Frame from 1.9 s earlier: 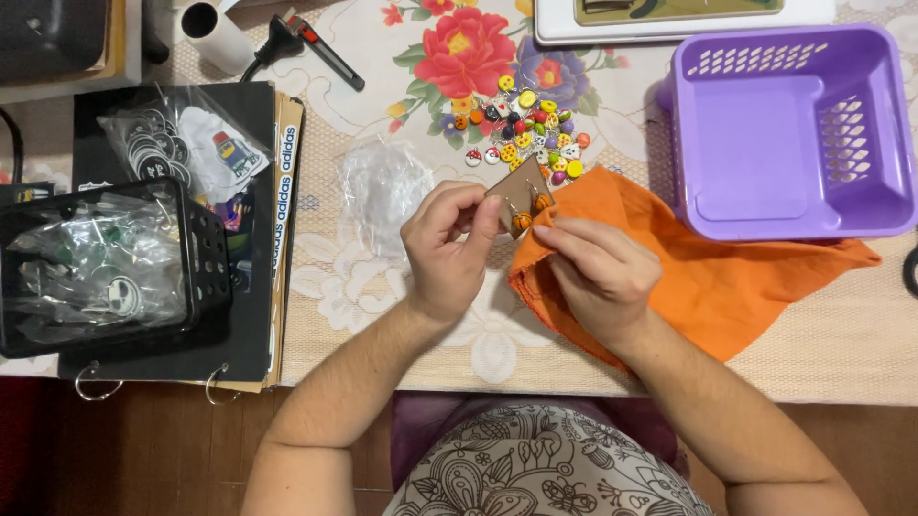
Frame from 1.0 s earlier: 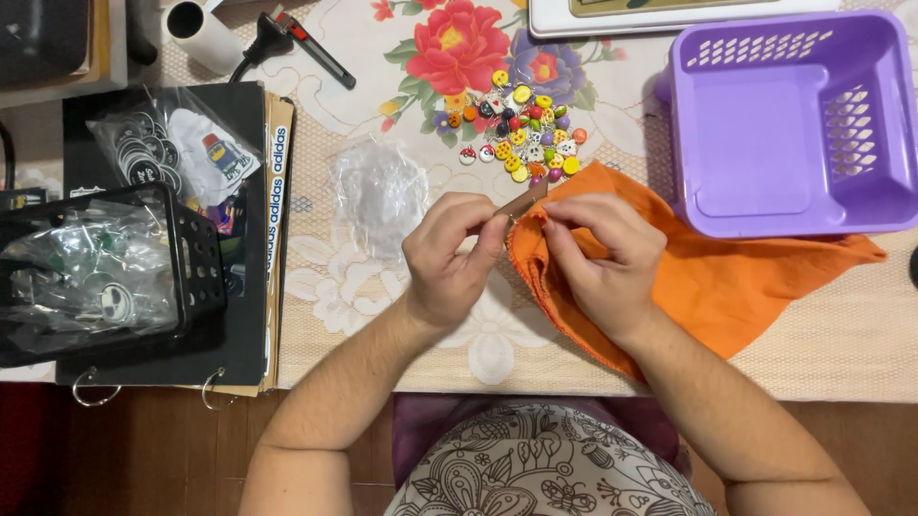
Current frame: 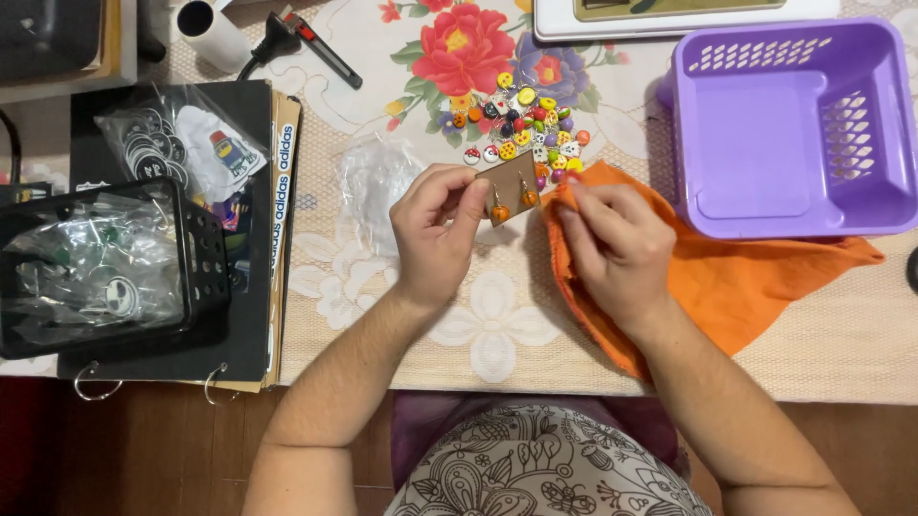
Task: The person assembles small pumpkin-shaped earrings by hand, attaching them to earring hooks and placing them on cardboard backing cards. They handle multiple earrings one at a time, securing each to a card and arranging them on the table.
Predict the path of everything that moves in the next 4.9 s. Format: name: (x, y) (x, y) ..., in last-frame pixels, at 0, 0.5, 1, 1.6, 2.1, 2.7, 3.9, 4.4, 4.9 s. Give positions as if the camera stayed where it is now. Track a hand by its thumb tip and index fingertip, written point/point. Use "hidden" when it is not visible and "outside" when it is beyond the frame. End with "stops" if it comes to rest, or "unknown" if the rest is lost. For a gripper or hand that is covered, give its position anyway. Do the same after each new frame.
cardboard card with pumpkin earrings: (509, 189) (527, 211) (507, 187) (510, 174) (516, 122) (491, 236) (520, 171) (530, 195) (537, 201)
orange cloth: (703, 280) (708, 280) (701, 278) (697, 283) (704, 291) (705, 289) (628, 290) stops
small clear plastic bag: hidden hidden hidden hidden hidden hidden hidden (400, 200) (368, 151)
left hand: (479, 180)/(483, 185) (499, 190)/(504, 197) (474, 176)/(481, 178) (482, 170)/(486, 170) (480, 115)/(487, 118) (503, 189)/(501, 203) (503, 140)/(505, 143) (397, 174)/(389, 142) (350, 97)/(345, 82)
right hand: (558, 204)/(561, 190) (598, 179)/(582, 164) (563, 223)/(546, 216) (556, 218)/(533, 202) (580, 193)/(563, 171) (543, 256)/(517, 247) (555, 161)/(552, 160) (563, 187)/(560, 182) (571, 193)/(573, 196)

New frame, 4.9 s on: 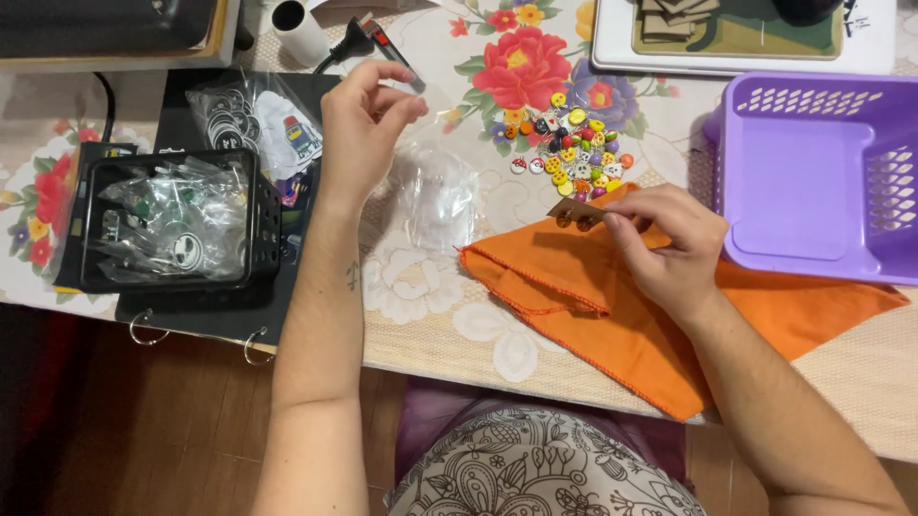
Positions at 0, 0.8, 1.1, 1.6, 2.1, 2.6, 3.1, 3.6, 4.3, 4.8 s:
cardboard card with pumpkin earrings: (578, 214) (620, 169) (641, 148) (648, 144) (630, 163) (650, 267) (648, 209) (880, 106) (845, 121) (802, 119)
small clear plastic bag: (427, 151) (601, 94) (598, 79) (699, 20) (633, 86) (650, 198) (647, 159) (660, 149) (704, 202) (659, 187)
left hand: (419, 100)/(417, 87) (610, 39)/(609, 35) (611, 52)/outside (619, 18)/outside (670, 74)/(641, 19) (622, 121)/(728, 16) (638, 145)/(671, 47) (674, 132)/(683, 97) (716, 188)/(736, 73) (716, 179)/(721, 71)
right hand: (612, 209)/(613, 212) (649, 143)/(654, 148) (677, 115)/(689, 125) (700, 113)/(713, 113) (669, 135)/(680, 136) (695, 214)/(686, 216) (692, 176)/(682, 176) outside outside outside

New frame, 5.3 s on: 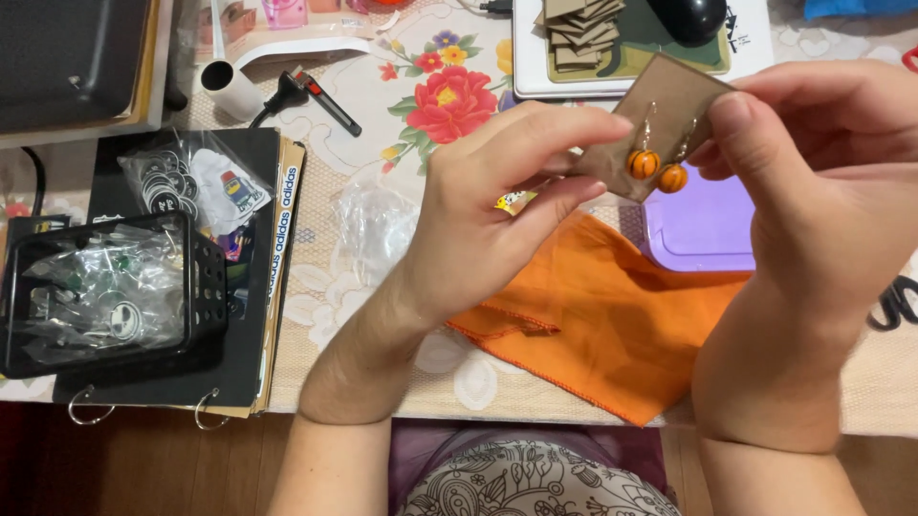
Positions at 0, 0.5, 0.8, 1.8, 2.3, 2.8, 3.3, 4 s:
cardboard card with pumpkin earrings: (657, 129) (641, 140) (633, 144) (640, 159) (631, 240) (650, 257) (627, 246) (611, 216)
small clear plastic bag: (567, 201) (570, 210) (573, 211) (576, 229) (568, 239) (578, 231) (576, 228) (597, 207)
left hand: (599, 176)/(619, 130) (599, 177)/(608, 159) (594, 173)/(600, 179) (601, 217)/(562, 114) (593, 304)/(660, 174) (591, 299)/(646, 185) (586, 294)/(644, 186) (587, 250)/(640, 147)
right hand: (721, 95)/(747, 93) (691, 100)/(713, 101) (677, 104)/(699, 104) (702, 121)/(714, 100) (715, 200)/(698, 205) (767, 227)/(724, 235) (725, 224)/(693, 228) (674, 216)/(677, 192)

